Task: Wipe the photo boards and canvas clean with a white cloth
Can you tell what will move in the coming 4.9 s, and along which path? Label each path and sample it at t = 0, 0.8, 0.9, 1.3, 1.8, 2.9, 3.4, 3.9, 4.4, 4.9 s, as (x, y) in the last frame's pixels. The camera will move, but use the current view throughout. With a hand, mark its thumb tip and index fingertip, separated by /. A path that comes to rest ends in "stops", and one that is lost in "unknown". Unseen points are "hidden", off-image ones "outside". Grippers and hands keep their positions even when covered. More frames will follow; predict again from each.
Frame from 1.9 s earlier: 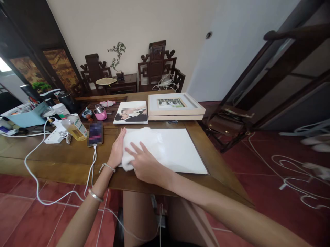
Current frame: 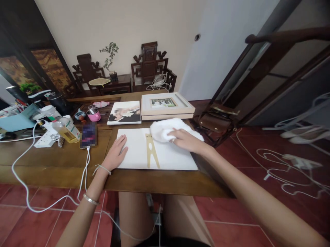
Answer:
white fluffy cloth: (174, 132) (180, 141) (175, 132) (188, 157) (170, 131) (160, 137) (159, 144) (157, 158) (151, 132) (155, 164)
right hand: (174, 141)/(164, 138) (182, 153)/(170, 154) (173, 141)/(164, 141) (190, 177)/(177, 177) (163, 141)/(154, 140) (151, 155)/(145, 151) (153, 162)/(146, 158) (145, 182)/(142, 176) (140, 144)/(136, 140) (152, 189)/(142, 185)

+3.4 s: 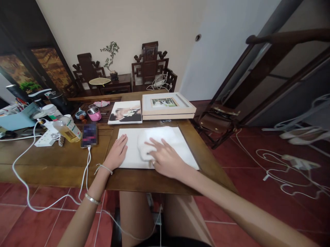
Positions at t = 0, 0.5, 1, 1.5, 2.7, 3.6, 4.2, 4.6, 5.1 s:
white fluffy cloth: (160, 144) (159, 158) (152, 132) (157, 164) (138, 129) (195, 165) (176, 131) (193, 163) (170, 134)
right hand: (155, 161)/(147, 158) (147, 181)/(143, 175) (141, 143)/(138, 139) (154, 188)/(144, 184) (130, 134)/(126, 136) (197, 184)/(184, 184) (173, 137)/(166, 135) (198, 181)/(185, 178) (164, 145)/(156, 144)

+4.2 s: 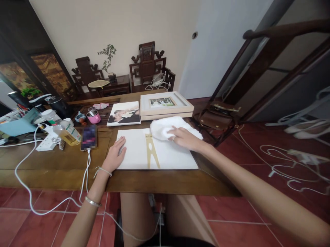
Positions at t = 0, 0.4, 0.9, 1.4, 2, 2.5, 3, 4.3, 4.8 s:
white fluffy cloth: (174, 130) (191, 162) (168, 134) (171, 149) (166, 165) (149, 133) (153, 149) (133, 129) (178, 133)
right hand: (171, 137)/(164, 135) (196, 180)/(184, 178) (162, 145)/(154, 145) (170, 162)/(160, 163) (160, 187)/(151, 185) (138, 146)/(136, 142) (145, 168)/(139, 163) (124, 134)/(120, 134) (176, 145)/(169, 143)

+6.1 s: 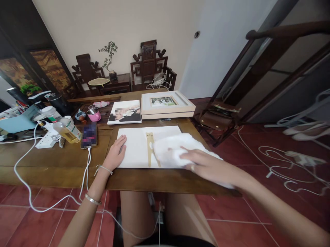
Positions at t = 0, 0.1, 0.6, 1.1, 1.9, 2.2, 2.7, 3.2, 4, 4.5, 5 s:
white fluffy cloth: (185, 152) (176, 141) (171, 158) (156, 131) (149, 131) (151, 156) (147, 133) (150, 155) (151, 127) (195, 164) (175, 126)
right hand: (185, 164)/(176, 164) (172, 148)/(164, 148) (170, 180)/(157, 178) (147, 140)/(141, 138) (138, 143)/(135, 139) (138, 180)/(135, 172) (135, 146)/(132, 142) (157, 174)/(149, 176) (145, 132)/(140, 130) (201, 184)/(193, 187) (170, 134)/(163, 131)

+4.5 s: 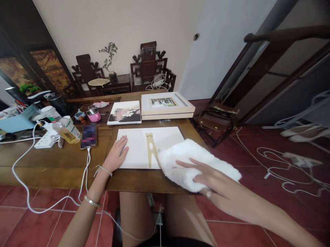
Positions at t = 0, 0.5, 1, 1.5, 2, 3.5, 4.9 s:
white fluffy cloth: (194, 165) (174, 127) (192, 161) (169, 146) (159, 137) (154, 149) (151, 128)
right hand: (201, 185)/(192, 189) (169, 135)/(162, 132) (195, 176)/(183, 176) (162, 165)/(153, 162) (155, 151)/(147, 148) (146, 163)/(139, 160) (145, 129)/(142, 132)

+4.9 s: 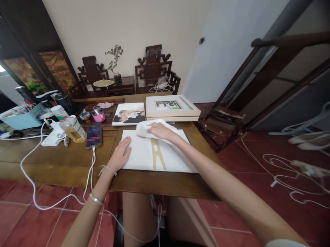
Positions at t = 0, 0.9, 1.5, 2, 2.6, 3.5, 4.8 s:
white fluffy cloth: (156, 130) (180, 131) (204, 173) (172, 135) (171, 142) (159, 135) (160, 165)
right hand: (151, 130)/(148, 133) (175, 136)/(168, 136) (209, 190)/(195, 189) (164, 142)/(157, 142) (165, 154)/(156, 153) (150, 148)/(145, 146) (150, 189)/(143, 183)

